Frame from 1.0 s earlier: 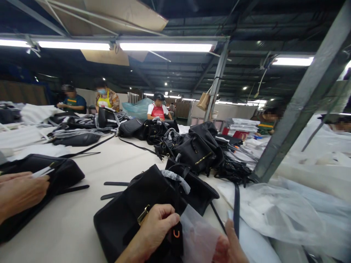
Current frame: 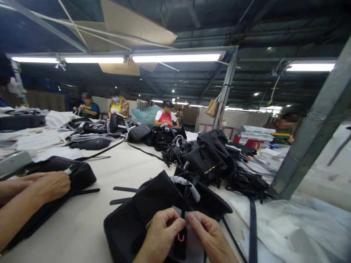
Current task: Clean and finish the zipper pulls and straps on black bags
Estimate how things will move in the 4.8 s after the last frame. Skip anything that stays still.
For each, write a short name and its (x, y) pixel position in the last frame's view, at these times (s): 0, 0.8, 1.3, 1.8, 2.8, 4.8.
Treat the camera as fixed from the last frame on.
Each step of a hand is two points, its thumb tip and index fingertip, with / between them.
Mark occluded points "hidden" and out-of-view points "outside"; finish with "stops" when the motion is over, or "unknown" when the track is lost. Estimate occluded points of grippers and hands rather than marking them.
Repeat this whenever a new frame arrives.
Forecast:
translucent white wrapping sheet: (189, 237) (181, 229) (185, 230) (185, 233) (191, 234) (203, 238)
left hand: (186, 220)/(181, 230) (179, 224)/(174, 220) (178, 222)/(175, 232) (175, 223)/(181, 228) (188, 225)/(191, 237) (203, 224)/(199, 218)
right hand: (186, 215)/(184, 226) (182, 208)/(182, 213) (182, 205)/(181, 212) (180, 206)/(180, 205) (183, 209)/(182, 202) unknown

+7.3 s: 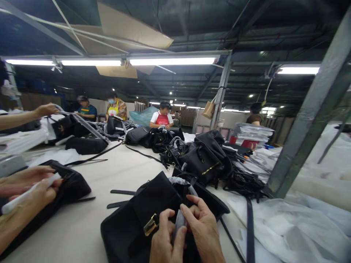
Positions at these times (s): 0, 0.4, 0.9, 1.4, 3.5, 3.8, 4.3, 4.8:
black backpack with gold clasp and zipper: (146, 218) (147, 219) (146, 218) (145, 220) (146, 227) (146, 226) stops
translucent white wrapping sheet: (180, 225) (181, 223) (181, 217) (180, 229) (182, 232) (159, 229) (173, 238) (178, 239)
left hand: (182, 224)/(179, 217) (183, 225)/(183, 214) (182, 215)/(183, 222) (185, 218)/(184, 231) (180, 234)/(185, 237) (176, 239)/(182, 240) (174, 239)/(177, 233) (178, 234)/(180, 243)
right hand: (181, 202)/(185, 197) (184, 203)/(187, 198) (182, 214)/(189, 208) (185, 212)/(187, 200) (189, 240)/(201, 260) (180, 229)/(189, 246) (181, 228)/(190, 245) (179, 231)/(185, 247)

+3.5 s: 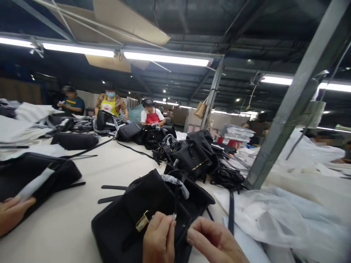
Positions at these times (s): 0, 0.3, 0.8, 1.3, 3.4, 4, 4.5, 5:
black backpack with gold clasp and zipper: (139, 218) (139, 216) (138, 216) (139, 215) (146, 217) (150, 207) (151, 205) (157, 197)
translucent white wrapping sheet: (174, 219) (149, 220) (163, 226) (169, 225) (139, 151) stops
left hand: (172, 222)/(177, 224) (168, 226)/(173, 227) (166, 227)/(169, 221) (171, 221)/(172, 230) unknown
right hand: (181, 225)/(191, 241) (173, 217)/(180, 231) (173, 217)/(180, 231) (171, 219)/(176, 233) (177, 159)/(165, 166) (219, 98)/(166, 104) (198, 85)/(152, 91) (193, 108)/(175, 109)

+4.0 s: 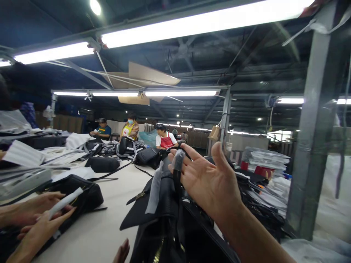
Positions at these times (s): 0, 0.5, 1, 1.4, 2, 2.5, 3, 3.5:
black backpack with gold clasp and zipper: (170, 223) (171, 223) (174, 220) (169, 227) (171, 229) (172, 231) (174, 233) (173, 234)
right hand: (216, 140)/(180, 141) (200, 131)/(170, 132) (200, 144)/(187, 142) (198, 177)/(190, 168) (196, 184)/(190, 173) (198, 191)/(196, 178) (193, 197)/(195, 182) (190, 202)/(194, 187)

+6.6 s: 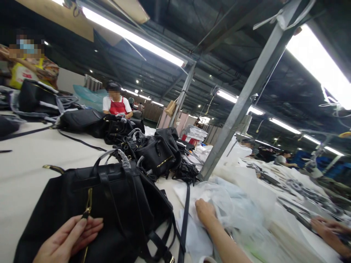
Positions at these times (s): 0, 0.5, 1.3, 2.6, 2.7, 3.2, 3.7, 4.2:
small translucent wrapping sheet: hidden (202, 205) (114, 255) (80, 241) (80, 241) (75, 243) (74, 242) (78, 223)
left hand: (92, 222)/(90, 219) (93, 221)/(90, 219) (85, 217)/(87, 221) (85, 223)/(73, 228) (84, 222)/(73, 225) (88, 214)/(74, 232) (91, 216)/(89, 228) (89, 214)/(83, 229)
right hand: (195, 209)/(197, 205) (200, 199)/(202, 197) (119, 245)/(121, 214) (90, 216)/(96, 201) (90, 214)/(96, 200) (91, 211)/(99, 196) (89, 214)/(103, 198) (87, 214)/(100, 199)

